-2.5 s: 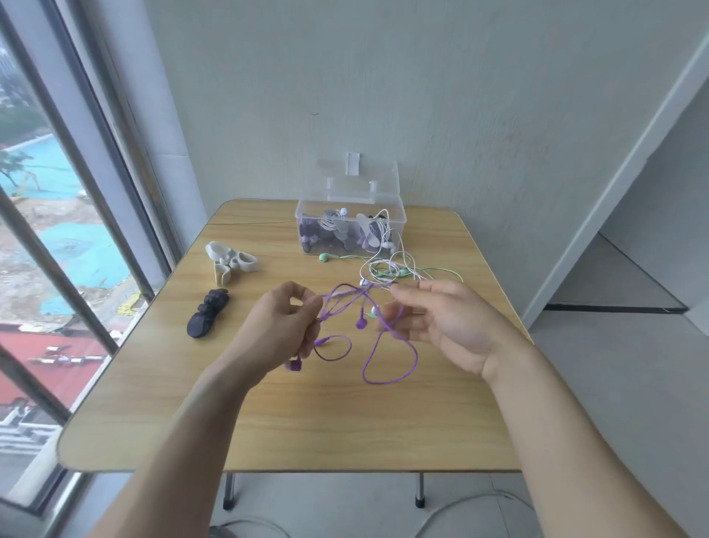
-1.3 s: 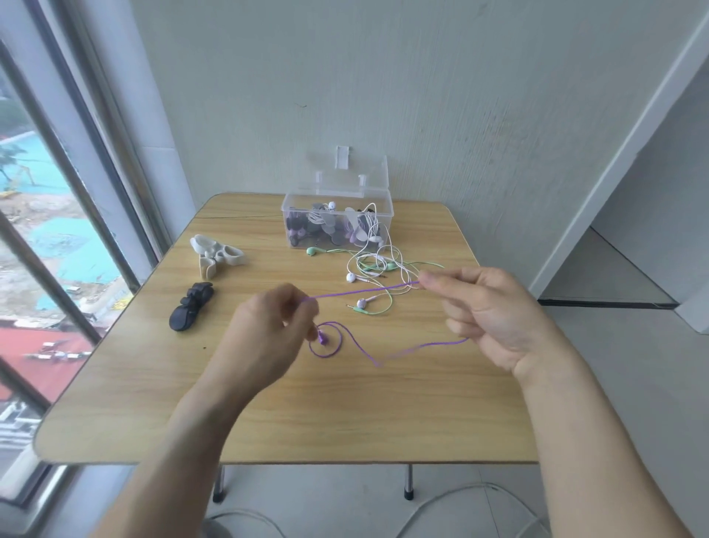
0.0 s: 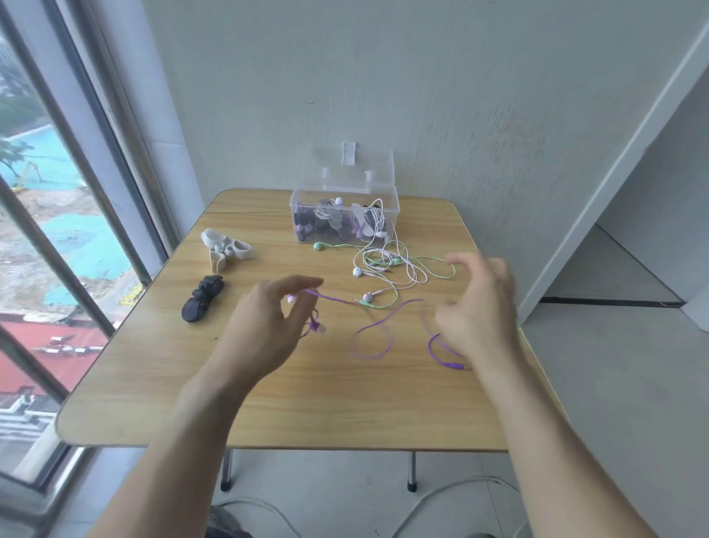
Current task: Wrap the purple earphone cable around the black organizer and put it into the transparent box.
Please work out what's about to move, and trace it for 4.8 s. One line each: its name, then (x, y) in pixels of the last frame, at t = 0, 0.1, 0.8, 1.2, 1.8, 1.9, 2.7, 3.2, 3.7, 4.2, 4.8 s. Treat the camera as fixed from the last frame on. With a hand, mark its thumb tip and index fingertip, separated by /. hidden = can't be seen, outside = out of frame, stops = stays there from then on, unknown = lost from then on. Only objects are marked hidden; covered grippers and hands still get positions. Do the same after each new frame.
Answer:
purple earphones: (377, 322) (330, 355) (341, 332) (374, 276) (376, 355) (385, 345) (341, 272) (355, 292) (400, 297) (387, 337) (380, 358)
left hand: (312, 290)/(326, 283) (331, 300)/(343, 292) (330, 313)/(328, 284) (294, 276)/(283, 317) (269, 287)/(247, 247) (279, 304)/(266, 251) (208, 256)/(236, 265) (389, 322)/(400, 325) (356, 299)/(349, 335) (362, 332)/(367, 360) (329, 320)/(334, 342)
right hand: (449, 307)/(445, 261) (387, 319)/(374, 273) (336, 308)/(334, 315) (457, 264)/(451, 270) (416, 316)/(421, 325) (413, 305)/(408, 316) (463, 268)/(461, 299) (397, 282)/(392, 260) (464, 271)/(479, 257) (390, 276)/(387, 272) (353, 311)/(364, 327)

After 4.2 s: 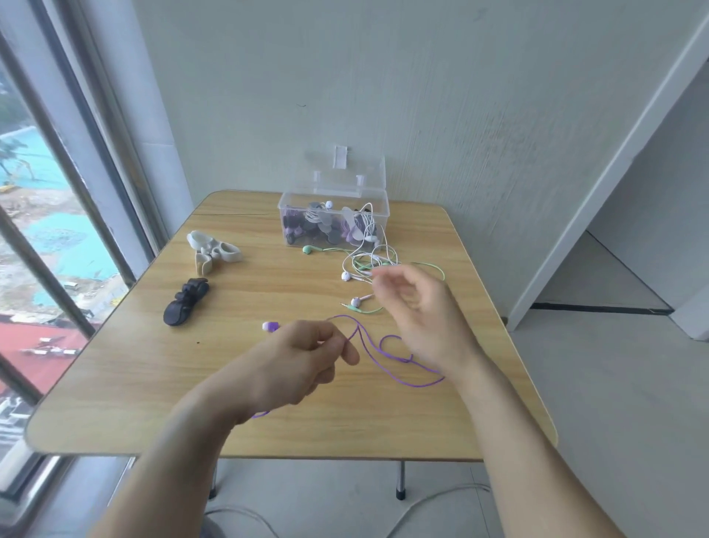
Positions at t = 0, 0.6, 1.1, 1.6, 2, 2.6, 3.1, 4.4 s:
purple earphones: (371, 344) (363, 364) (348, 360) (346, 355) (350, 358) (372, 361) (305, 337) (315, 345)
black cable organizer: (186, 302) (186, 302) (192, 292) (251, 278) (226, 312) (214, 313) stops
left hand: (345, 338)/(350, 366) (313, 325)/(318, 348) (201, 311)/(175, 308) (269, 298)/(267, 304) (243, 323)/(206, 339) (328, 316)/(335, 346) (304, 298)/(312, 277) (301, 296)/(323, 301)
right hand: (375, 281)/(372, 277) (337, 316)/(348, 333) (338, 320)/(345, 333) (342, 314)/(348, 326) (343, 320)/(351, 333) (338, 307)/(344, 320) (319, 345)/(310, 357) (326, 359)/(322, 377)

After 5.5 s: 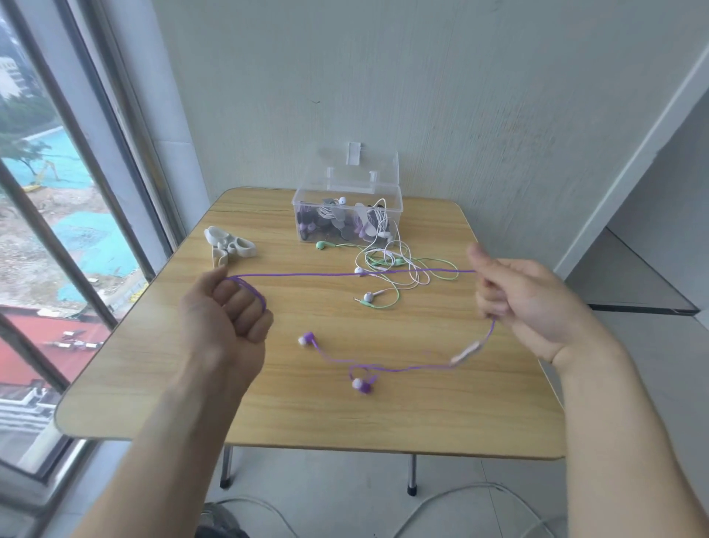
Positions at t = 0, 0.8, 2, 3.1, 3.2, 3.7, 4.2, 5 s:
purple earphones: (354, 274) (332, 299) (374, 360) (306, 309) (318, 345) (365, 366) (342, 314) (338, 323)
left hand: (232, 274)/(212, 307) (298, 281)/(293, 303) (363, 307)/(350, 365) (277, 274)/(306, 272) (287, 280)/(313, 283) (347, 315)/(347, 361) (321, 285)/(285, 310) (318, 297)/(290, 321)
right hand: (470, 245)/(494, 283) (344, 292)/(352, 329) (376, 289)/(391, 305) (333, 354)/(343, 367) (328, 365)/(334, 374) (354, 322)/(358, 320) (370, 342)/(374, 329) (413, 349)/(412, 294)

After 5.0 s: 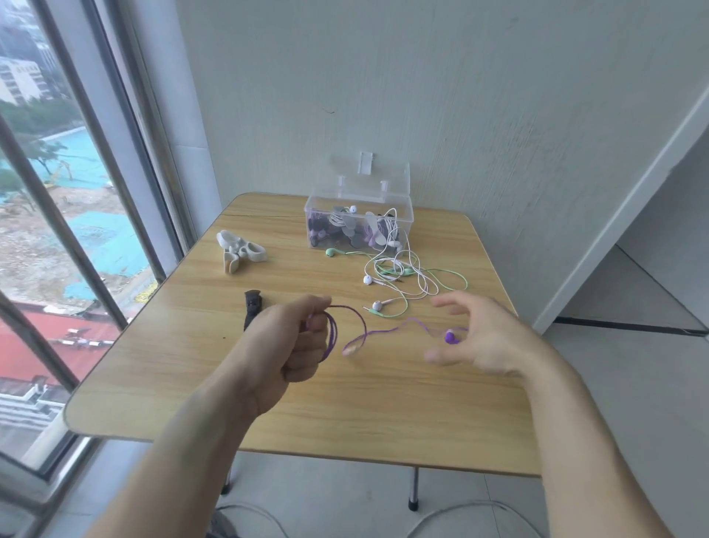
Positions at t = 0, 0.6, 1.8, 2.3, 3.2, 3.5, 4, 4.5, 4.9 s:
purple earphones: (349, 331) (328, 326) (327, 300) (370, 354) (315, 293) (422, 390) (346, 316) (328, 295) (368, 339)
left hand: (329, 304)/(302, 327) (310, 296)/(308, 316) (333, 305)/(341, 293) (357, 370)/(381, 369) (326, 300)/(341, 293) (368, 317)/(372, 375) (327, 276)/(349, 314) (339, 289)/(349, 284) (367, 301)/(395, 370)
right hand: (422, 360)/(421, 304) (348, 320)/(348, 334) (345, 359)/(351, 375) (372, 324)/(407, 356) (341, 357)/(335, 382) (370, 335)/(377, 357) (376, 324)/(379, 352) (346, 342)/(346, 357) (359, 341)/(377, 347)

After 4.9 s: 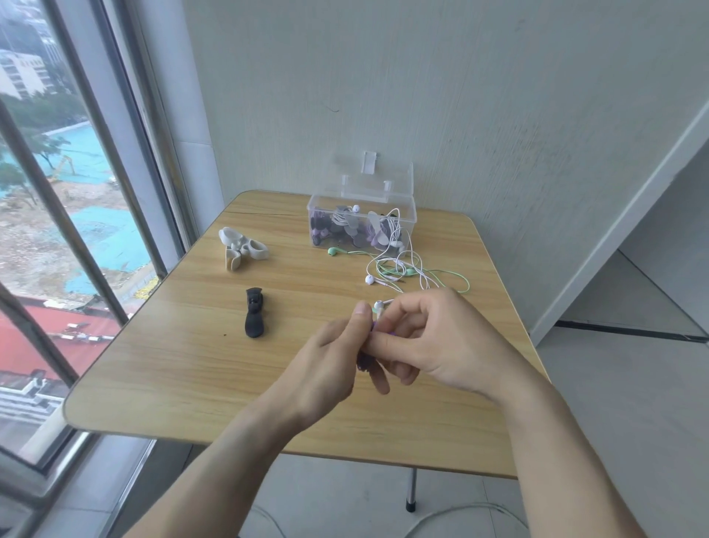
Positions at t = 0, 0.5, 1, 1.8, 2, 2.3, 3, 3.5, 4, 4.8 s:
purple earphones: (370, 338) (362, 342) (357, 339) (342, 327) (345, 341) (344, 381) (348, 335) (352, 355) (352, 340) (353, 373)
black cable organizer: (255, 313) (255, 313) (255, 313) (255, 313) (255, 313) (255, 313) (255, 313) (255, 313) (255, 313) (320, 311)
left hand: (370, 301)/(397, 371) (368, 308)/(378, 350) (378, 338)/(369, 371) (348, 325)/(355, 352) (357, 334)/(363, 354) (345, 358)/(363, 387) (341, 335)/(362, 355) (335, 340)/(345, 357) (303, 313)/(316, 314) (321, 314)/(331, 291)
right hand: (361, 340)/(379, 346) (359, 336)/(359, 333) (351, 317)/(363, 294) (350, 339)/(351, 337) (348, 346)/(345, 308) (338, 381)/(321, 339) (347, 335)/(343, 337) (337, 345)/(344, 336) (348, 335)/(355, 330) (349, 368)/(354, 355)

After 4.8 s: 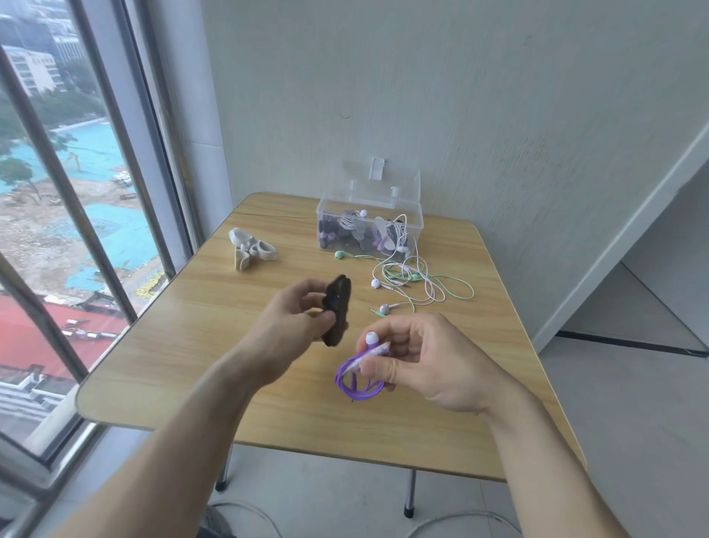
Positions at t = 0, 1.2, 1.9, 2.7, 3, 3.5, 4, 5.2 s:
purple earphones: (361, 374) (391, 329) (389, 327) (379, 316) (372, 325) (374, 350) (383, 354) (380, 354)
black cable organizer: (336, 311) (370, 363) (369, 342) (355, 332) (336, 350) (328, 382) (343, 387) (378, 336)
left hand: (329, 316)/(340, 293) (369, 371)/(401, 341) (377, 317)/(383, 345) (356, 290)/(386, 326) (353, 309)/(374, 328) (364, 343)/(383, 360) (388, 315)/(392, 355) (385, 305)/(386, 320)
right hand: (358, 368)/(363, 356) (402, 314)/(389, 319) (393, 314)/(383, 317) (387, 309)/(379, 308) (382, 321)/(378, 314) (378, 345)/(381, 335) (390, 346)/(383, 346) (360, 341)/(366, 344)

